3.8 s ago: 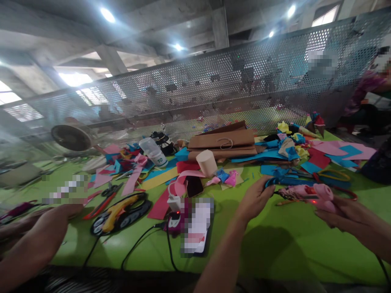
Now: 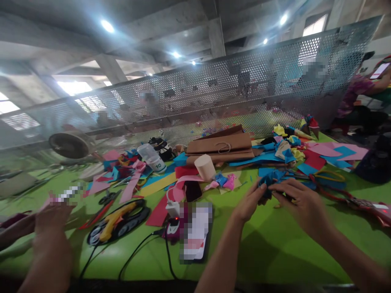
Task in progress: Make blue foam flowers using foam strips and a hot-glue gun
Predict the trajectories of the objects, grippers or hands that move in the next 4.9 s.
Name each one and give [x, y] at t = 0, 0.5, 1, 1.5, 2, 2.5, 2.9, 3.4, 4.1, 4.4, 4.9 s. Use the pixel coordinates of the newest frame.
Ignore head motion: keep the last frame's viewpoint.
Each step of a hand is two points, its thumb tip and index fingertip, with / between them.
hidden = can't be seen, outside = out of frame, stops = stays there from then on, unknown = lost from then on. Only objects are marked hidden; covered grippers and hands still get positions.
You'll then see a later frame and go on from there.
left hand: [267, 184]/[273, 182] [269, 187]/[274, 182] [267, 186]/[274, 183] [267, 186]/[274, 182] [268, 186]/[275, 184] [270, 188]/[275, 184] [267, 185]/[274, 183] [271, 187]/[275, 176] [269, 187]/[273, 179] [270, 188]/[275, 178] [280, 198]/[278, 179]
right hand: [276, 192]/[268, 189] [274, 193]/[268, 193] [274, 196]/[272, 199] [276, 200]/[273, 199] [276, 199]/[273, 200] [275, 202]/[273, 200] [276, 202]/[274, 197] [275, 197]/[271, 198] [277, 199]/[271, 201] [278, 199]/[271, 200] [280, 198]/[276, 200]

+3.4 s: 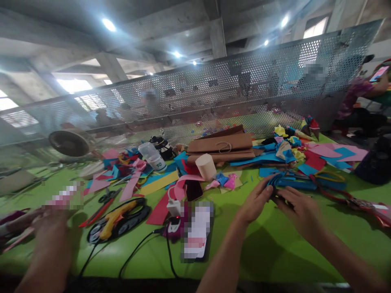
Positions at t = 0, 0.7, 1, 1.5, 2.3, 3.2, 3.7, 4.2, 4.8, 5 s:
blue foam flower: [274, 183] [273, 186] [273, 185] [275, 185] [274, 186] [266, 181] [257, 176] [260, 176] [260, 174] [263, 175]
left hand: [273, 186]/[277, 176] [271, 186]/[275, 179] [272, 187]/[276, 178] [282, 197]/[280, 179] [276, 196]/[278, 183] [275, 197]/[271, 180] [271, 187]/[263, 181] [274, 189]/[266, 183] [263, 188]/[265, 182] [272, 188]/[269, 183]
right hand: [277, 196]/[272, 197] [278, 198]/[273, 200] [279, 199]/[273, 199] [282, 197]/[278, 199] [281, 199]/[278, 202] [290, 193]/[287, 190] [282, 186]/[279, 182] [286, 188]/[283, 185] stops

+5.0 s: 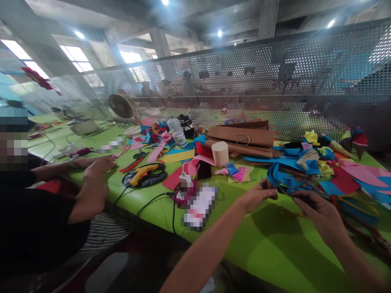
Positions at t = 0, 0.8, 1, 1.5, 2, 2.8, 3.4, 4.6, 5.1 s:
blue foam flower: [275, 177] [295, 194] [294, 194] [296, 192] [297, 192] [296, 190] [297, 193] [296, 194] [295, 195]
right hand: [294, 199]/[293, 195] [300, 199]/[301, 201] [301, 198]/[302, 199] [299, 200]/[298, 199] [300, 200]/[299, 200] [300, 200]/[297, 196] [298, 200]/[296, 201] [297, 202]/[296, 203] [294, 203]/[293, 203]

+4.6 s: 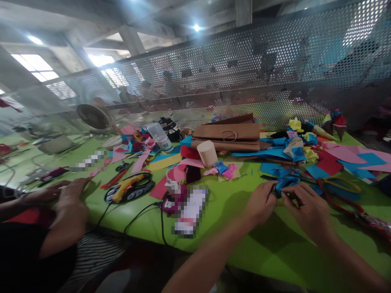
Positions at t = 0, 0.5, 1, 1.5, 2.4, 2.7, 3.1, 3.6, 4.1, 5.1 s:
blue foam flower: [283, 185] [282, 186] [280, 186] [277, 183] [277, 180] [275, 181] [278, 184] [278, 184] [277, 184] [274, 182]
left hand: [275, 192]/[282, 185] [284, 197]/[282, 185] [277, 195]/[281, 187] [273, 191]/[278, 186] [272, 190]/[276, 186] [274, 192]/[277, 184] [276, 193]/[280, 183] [276, 194]/[279, 183] [275, 195]/[278, 188] [272, 191]/[275, 184]

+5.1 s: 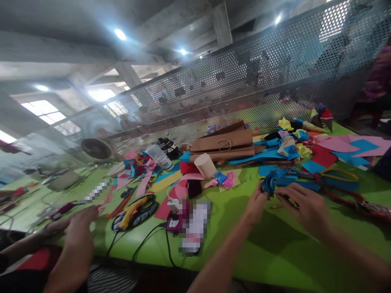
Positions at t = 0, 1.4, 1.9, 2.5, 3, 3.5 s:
left hand: [269, 193]/[272, 186] [269, 187]/[275, 187] [268, 185]/[277, 188] [273, 191]/[274, 191] [269, 190]/[274, 188] [267, 188]/[271, 186]

